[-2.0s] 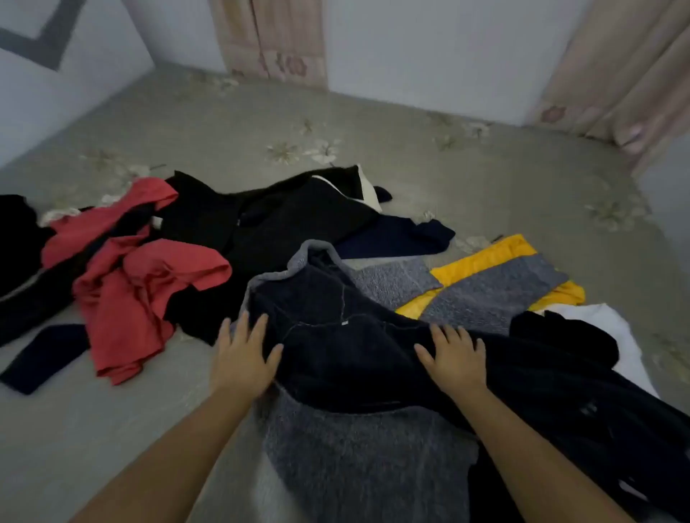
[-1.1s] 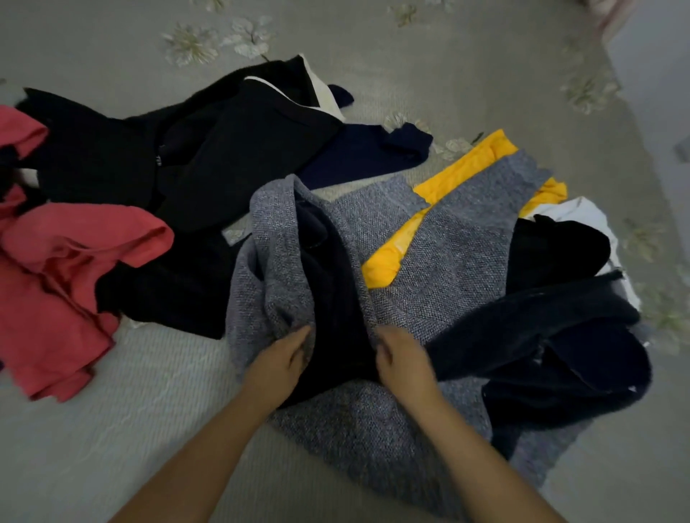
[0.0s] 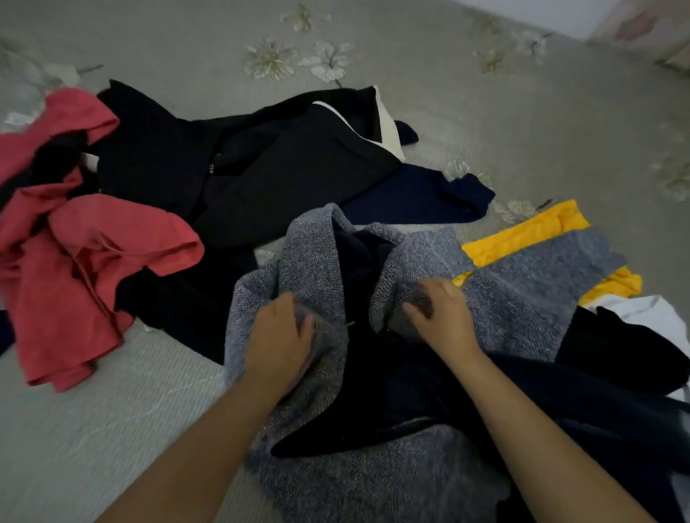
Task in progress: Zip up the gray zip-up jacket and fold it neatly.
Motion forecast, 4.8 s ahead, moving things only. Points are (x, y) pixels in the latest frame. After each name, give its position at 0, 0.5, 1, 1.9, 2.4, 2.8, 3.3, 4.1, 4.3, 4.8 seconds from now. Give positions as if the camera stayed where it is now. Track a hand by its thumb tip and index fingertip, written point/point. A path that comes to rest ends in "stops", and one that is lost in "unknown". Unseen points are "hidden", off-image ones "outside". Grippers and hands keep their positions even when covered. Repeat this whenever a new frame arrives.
gray zip-up hooded jacket: (388, 372) (400, 373) outside hidden outside (266, 406) (264, 384) (236, 420) (240, 424) (237, 453)
left hand: (308, 311)/(292, 295) (325, 324)/(316, 310) (492, 493)/(410, 229) unknown
right hand: (404, 305)/(417, 285) (399, 307)/(407, 262) (562, 353)/(566, 276) unknown

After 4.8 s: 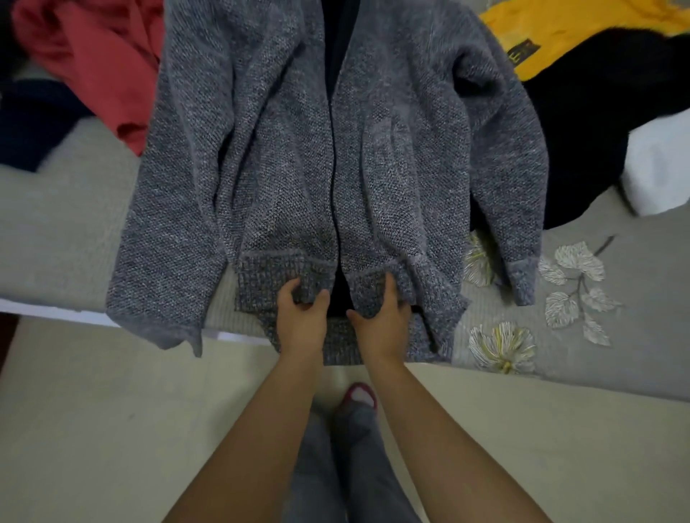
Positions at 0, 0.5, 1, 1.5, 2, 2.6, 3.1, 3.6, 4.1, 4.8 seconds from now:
gray zip-up hooded jacket: (332, 151) (332, 148) (327, 138) (346, 143) (355, 148) (356, 146) (359, 163) (348, 152) (337, 156) (334, 158)
left hand: (323, 286)/(298, 272) (330, 282)/(309, 245) (342, 283)/(315, 242) (353, 269)/(322, 232) (367, 278)/(328, 234) (359, 285)/(328, 248) (358, 296)/(328, 262) (354, 309)/(318, 271) (336, 327)/(297, 284) (343, 264)/(311, 249)
right hand: (349, 305)/(388, 266) (362, 315)/(373, 268) (374, 316)/(375, 262) (374, 290)/(391, 253) (377, 280)/(401, 247) (372, 286)/(391, 251) (384, 311)/(377, 306) (369, 292)/(370, 305) (364, 246)/(369, 245) (350, 243)/(350, 242)

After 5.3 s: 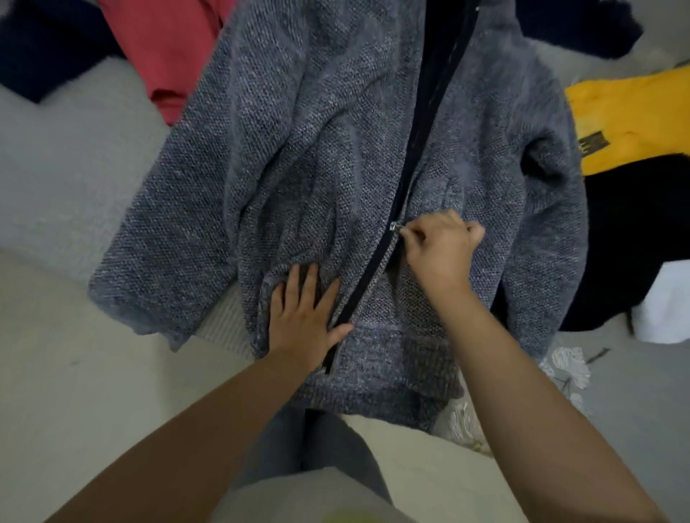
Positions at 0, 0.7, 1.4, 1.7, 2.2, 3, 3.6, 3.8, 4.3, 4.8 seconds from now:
gray zip-up hooded jacket: (388, 173) (391, 169) (410, 165) (403, 166) (408, 156) (410, 102) (430, 82) (470, 74) hidden hidden
left hand: (354, 317)/(335, 269) (386, 237)/(348, 187) (426, 161)/(389, 126) (411, 152)/(373, 129) (450, 77)/(413, 33) outside outside outside unknown
right hand: (404, 235)/(407, 236) (401, 217)/(411, 220) (433, 147)/(442, 148) (436, 125)/(448, 126) (454, 38)/(462, 46) (492, 5)/outside outside outside unknown

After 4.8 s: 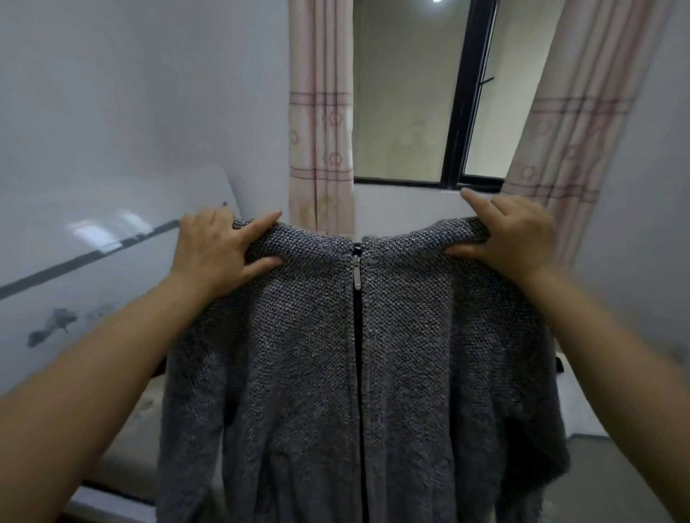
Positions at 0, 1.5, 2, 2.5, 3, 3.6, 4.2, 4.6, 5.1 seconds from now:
gray zip-up hooded jacket: (361, 410) (303, 345) (307, 374) (312, 385) (338, 356) (344, 351) (308, 366) (290, 370) (289, 376)
left hand: (286, 250)/(272, 215) (298, 302)/(284, 287) (312, 340)/(308, 341) (329, 355)/(322, 352) (399, 352)/(388, 351) (398, 363)/(388, 356) (280, 350)/(271, 352) (241, 367)/(232, 345) (215, 390)/(205, 383)
right hand: (440, 246)/(462, 197) (329, 299)/(335, 288) (358, 343)/(378, 343) (388, 385)/(400, 386) (436, 332)/(448, 323) (441, 359)/(448, 345) (312, 318)/(316, 312) (264, 331)/(273, 329) (260, 357)/(264, 349)

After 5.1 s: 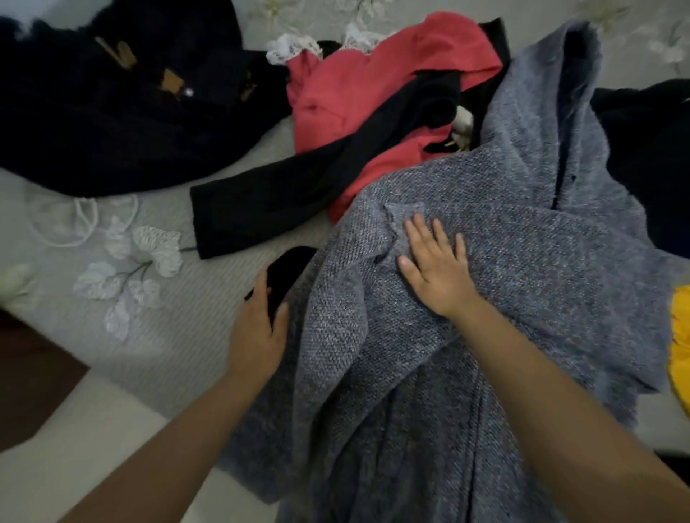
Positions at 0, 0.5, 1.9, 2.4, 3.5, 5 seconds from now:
gray zip-up hooded jacket: (469, 361) (491, 365) (484, 377) (554, 380) (523, 359) (514, 306)
left hand: (285, 302)/(263, 267) (204, 292)/(143, 256) (259, 263)/(216, 219) (642, 359)/(652, 315) (519, 314)/(474, 256) (472, 172)/(437, 154)
right hand: (400, 257)/(406, 216) (397, 287)/(404, 231) (401, 297)/(424, 244) outside (667, 341)/(686, 356) (619, 114)/(629, 102)

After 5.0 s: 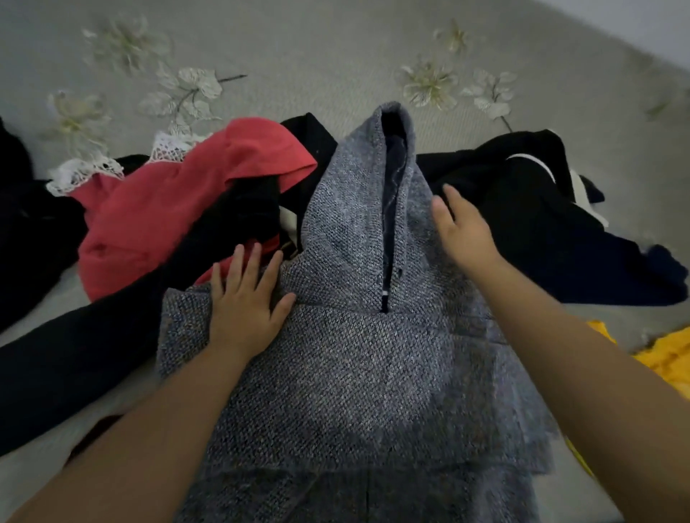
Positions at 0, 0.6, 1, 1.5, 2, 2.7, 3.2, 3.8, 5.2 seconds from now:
gray zip-up hooded jacket: (372, 431) (378, 388) (389, 519) outside outside outside outside outside outside
left hand: (298, 285)/(275, 257) (301, 272)/(279, 248) (287, 297)/(250, 241) outside/(340, 507) outside outside outside outside outside
right hand: (431, 199)/(443, 180) (407, 174)/(425, 160) (453, 373)/(470, 278) outside outside outside outside outside outside

